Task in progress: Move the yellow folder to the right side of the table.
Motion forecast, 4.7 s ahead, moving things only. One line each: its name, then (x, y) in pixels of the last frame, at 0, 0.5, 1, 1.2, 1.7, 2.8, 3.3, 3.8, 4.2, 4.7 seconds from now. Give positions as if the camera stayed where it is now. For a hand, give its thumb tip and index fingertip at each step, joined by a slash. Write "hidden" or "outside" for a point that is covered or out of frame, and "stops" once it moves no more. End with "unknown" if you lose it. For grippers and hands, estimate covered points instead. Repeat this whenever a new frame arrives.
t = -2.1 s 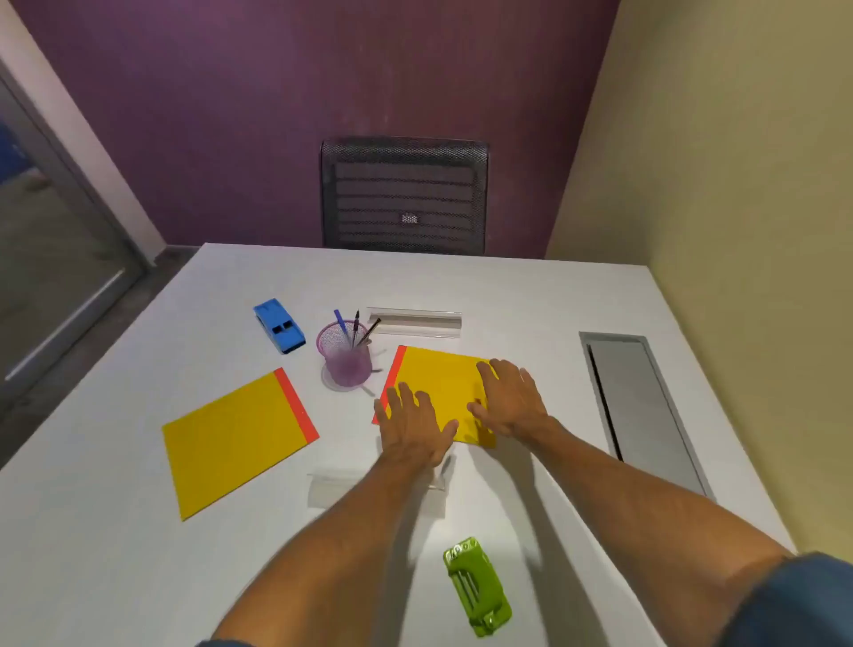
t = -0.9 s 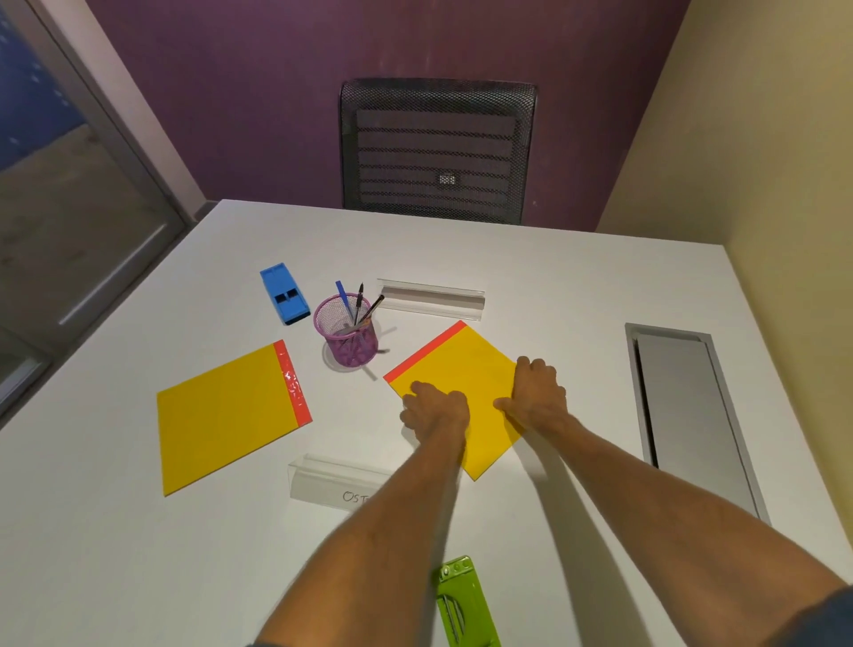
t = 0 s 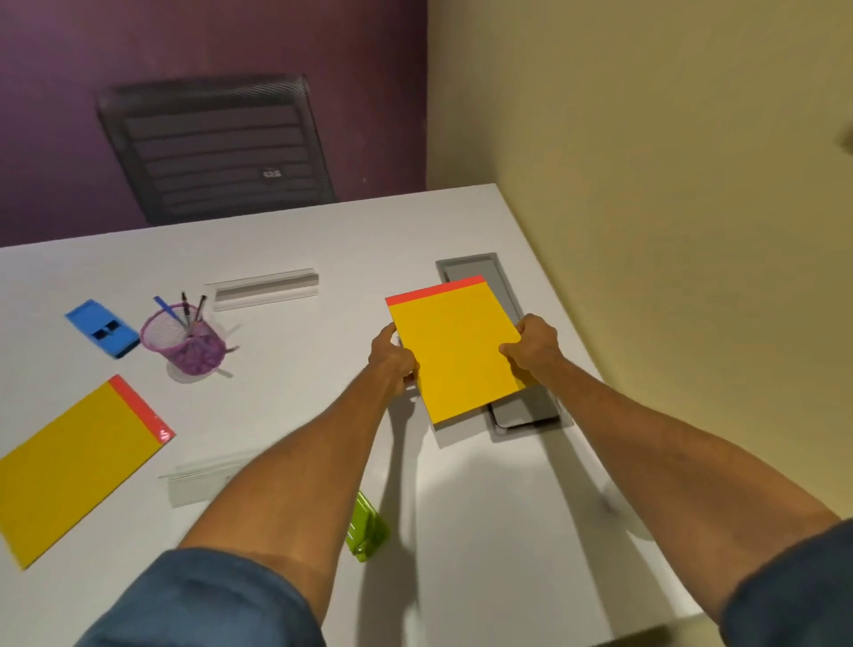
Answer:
yellow folder with red edge: (458, 348) (530, 377) (541, 387) (542, 385) (550, 383) stops
yellow folder with red edge: (69, 463) (69, 463) (69, 463) (69, 463) (69, 463) (107, 454) (121, 458) (131, 464) (114, 451) (177, 394)
left hand: (418, 365)/(402, 327) (490, 389)/(486, 370) (501, 398)/(505, 390) (495, 386)/(502, 386) (345, 367)/(326, 338) (53, 481)/(42, 449) (31, 483)/(21, 471) (0, 481)/outside outside (32, 418)/(41, 419)
right hand: (499, 345)/(518, 334) (558, 397)/(590, 361) (594, 398)/(591, 388) (576, 389)/(580, 376) (368, 363)/(396, 327) (62, 480)/(124, 437) (107, 462)/(122, 417) (90, 467)/(144, 432) (75, 463)/(122, 425) (171, 403)/(202, 366)

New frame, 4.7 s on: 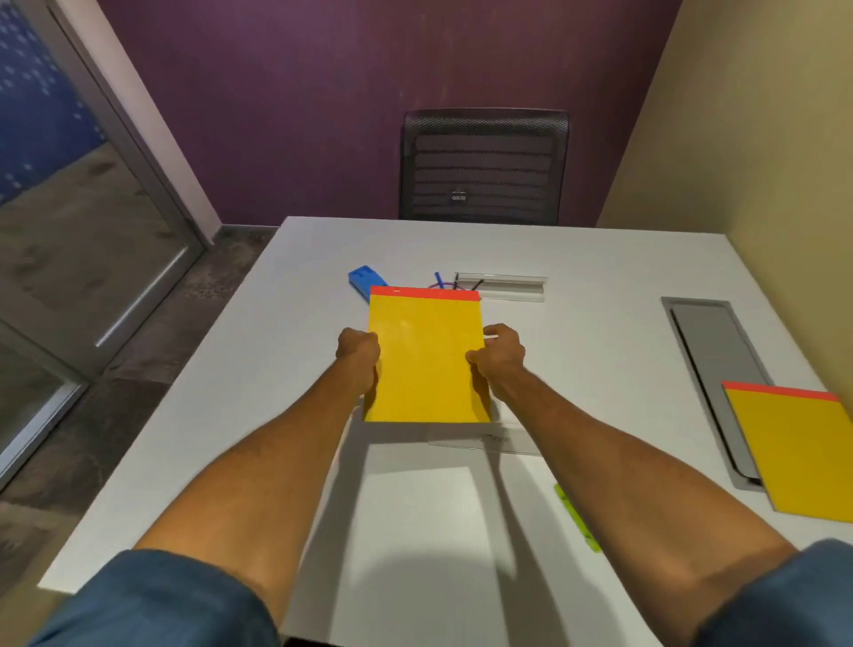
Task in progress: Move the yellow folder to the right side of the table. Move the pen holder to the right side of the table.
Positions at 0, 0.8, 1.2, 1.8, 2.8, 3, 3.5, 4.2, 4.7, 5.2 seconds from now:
yellow folder with red edge: (426, 355) (727, 418) (774, 442) (792, 451) (799, 430) stops
purple mesh pen holder: (446, 284) (446, 284) (446, 284) (446, 284) (446, 284) (446, 284) (446, 284) (438, 317) (509, 311) (687, 328)
left hand: (372, 339)/(367, 342) (686, 400)/(679, 398) (731, 416)/(717, 413) (742, 424)/(737, 422) (609, 360)/(579, 336) (535, 345)/(503, 312) (417, 332)/(389, 299) (408, 340)/(386, 311) (470, 337)/(448, 305) (641, 364)/(610, 330)
right hand: (465, 356)/(484, 335) (784, 415)/(811, 407) (817, 447)/(845, 415) (840, 451)/(833, 438) (639, 363)/(655, 340) (561, 350)/(579, 326) (429, 309)/(457, 275) (429, 330)/(428, 275) (503, 326)/(501, 277) (687, 345)/(681, 289)

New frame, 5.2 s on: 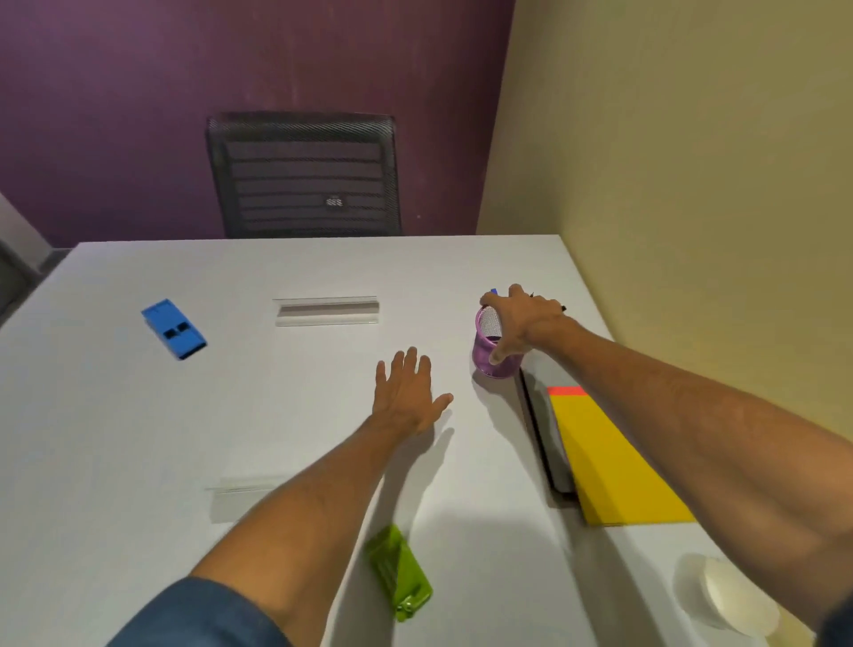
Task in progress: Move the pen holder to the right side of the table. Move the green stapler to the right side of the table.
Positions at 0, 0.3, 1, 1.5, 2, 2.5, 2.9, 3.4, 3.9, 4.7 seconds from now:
purple mesh pen holder: (497, 343) (570, 339) (610, 349) (610, 353) (610, 354) (617, 348) stops
left hand: (449, 390)/(423, 354) (518, 384)/(493, 351) (523, 395)/(503, 366) (522, 396)/(503, 365) (523, 394)/(502, 365) (495, 355)/(468, 325) (374, 356)/(346, 324) (191, 387)/(164, 357) (165, 414)/(144, 386) (283, 529)/(256, 480)
right hand: (488, 366)/(485, 303) (562, 360)/(560, 300) (612, 366)/(602, 310) (617, 371)/(602, 314) (604, 370)/(599, 311) (523, 332)/(543, 296) (407, 340)/(427, 306) (221, 356)/(255, 321) (198, 374)/(231, 343) (317, 506)/(351, 462)

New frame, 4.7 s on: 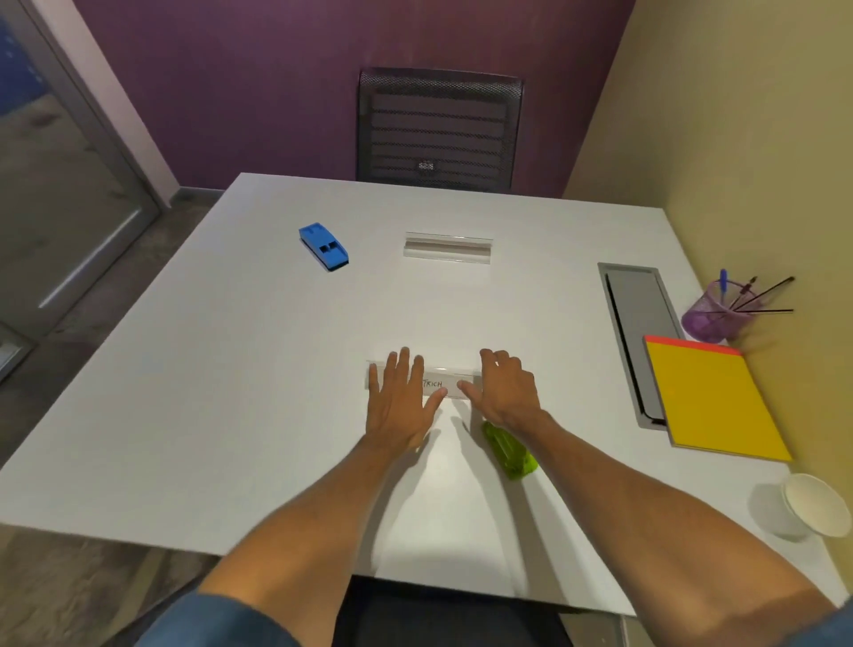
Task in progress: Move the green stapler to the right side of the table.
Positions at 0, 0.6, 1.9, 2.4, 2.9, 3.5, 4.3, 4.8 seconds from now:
green stapler: (509, 450) (499, 440) (651, 313) (667, 282) (672, 289) (686, 285) (700, 281) (700, 281)
left hand: (439, 387)/(416, 353) (467, 451)/(445, 413) (594, 322)/(571, 293) (609, 317)/(589, 292) (603, 315)/(587, 293) (604, 314)/(587, 294) (603, 314)/(587, 293) (599, 306)/(584, 286)
right hand: (461, 379)/(484, 355) (496, 447)/(499, 417) (640, 304)/(652, 296) (652, 270)/(662, 262) (658, 278)/(664, 268) (655, 303)/(652, 275) (669, 303)/(669, 277) (634, 267)/(646, 256)

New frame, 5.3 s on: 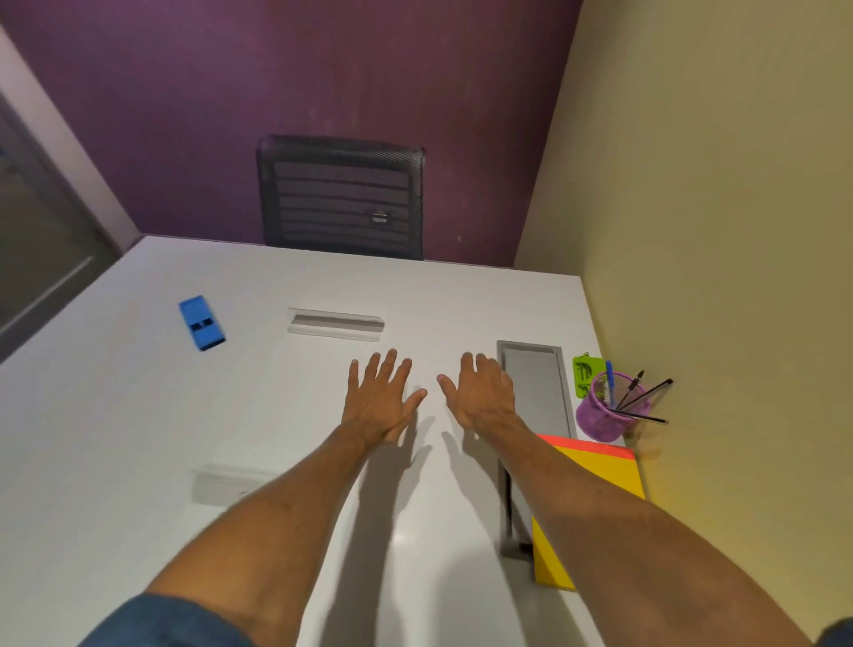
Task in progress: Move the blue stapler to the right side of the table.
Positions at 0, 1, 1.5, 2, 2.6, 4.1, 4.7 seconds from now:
blue stapler: (201, 323) (201, 323) (201, 323) (201, 323) (201, 323) (205, 318) (187, 229)
left hand: (420, 387)/(406, 355) outside outside outside outside (161, 276)/(189, 263) (148, 211)/(171, 201)
right hand: (444, 375)/(470, 356) outside outside outside outside (191, 317)/(214, 304) (165, 231)/(194, 221)

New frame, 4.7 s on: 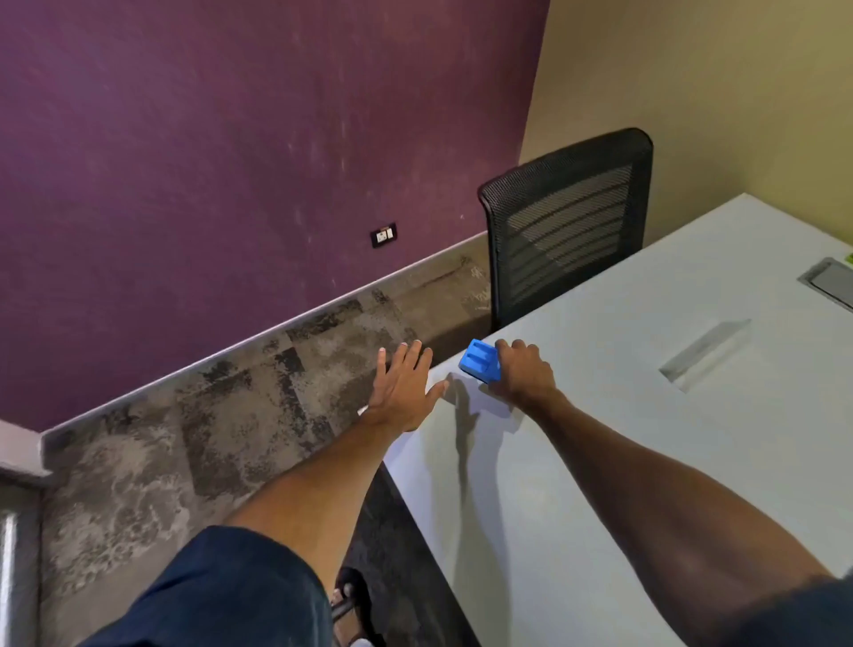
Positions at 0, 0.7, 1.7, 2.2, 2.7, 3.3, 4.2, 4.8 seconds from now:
blue stapler: (493, 365) (380, 265) (494, 161) (578, 133) (700, 141) (780, 201) (802, 239) (814, 239)
left hand: (444, 376)/(426, 345) (335, 253)/(329, 230) (475, 140)/(482, 128) (564, 114)/(576, 107) (685, 120)/(703, 117) (759, 180)/(787, 185) (753, 221)/(787, 224) (753, 217)/(790, 215)
right hand: (483, 384)/(498, 349) (368, 268)/(395, 251) (482, 152)/(510, 154) (571, 121)/(596, 127) (696, 126)/(721, 137) (783, 183)/(802, 200) (809, 222)/(833, 238) (828, 224)/(838, 241)

